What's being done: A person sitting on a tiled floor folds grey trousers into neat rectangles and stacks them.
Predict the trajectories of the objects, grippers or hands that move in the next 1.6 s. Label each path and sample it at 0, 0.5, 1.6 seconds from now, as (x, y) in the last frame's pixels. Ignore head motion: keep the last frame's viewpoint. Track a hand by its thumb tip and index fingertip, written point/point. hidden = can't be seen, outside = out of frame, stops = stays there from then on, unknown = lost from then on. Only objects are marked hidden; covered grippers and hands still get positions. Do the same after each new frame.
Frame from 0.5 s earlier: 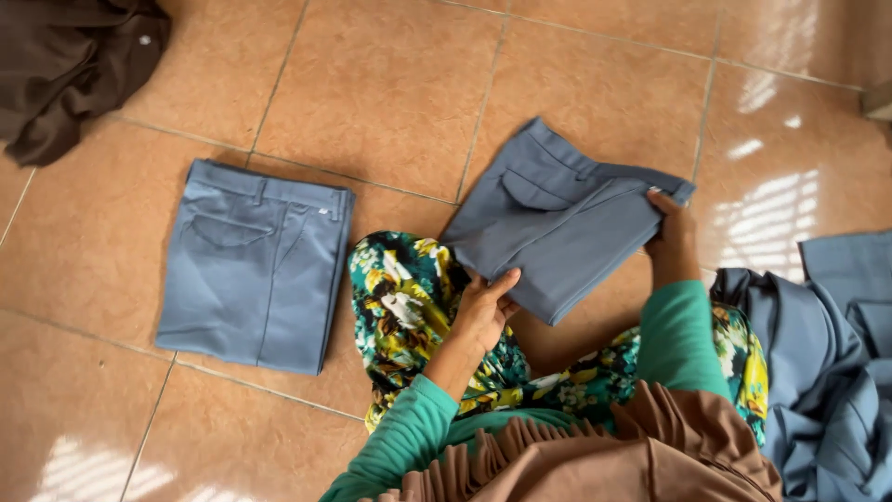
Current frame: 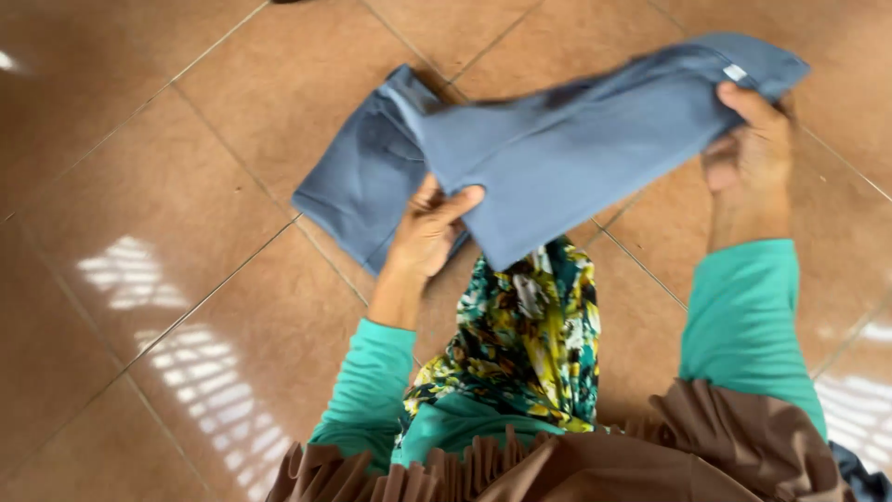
folded grey trousers: (585, 146) (402, 181) (387, 175)
left hand: (476, 202)/(469, 169) (379, 271)/(360, 258) (459, 201)/(440, 171)
right hand: (727, 96)/(748, 74) (490, 174)/(514, 159) (477, 191)/(482, 156)

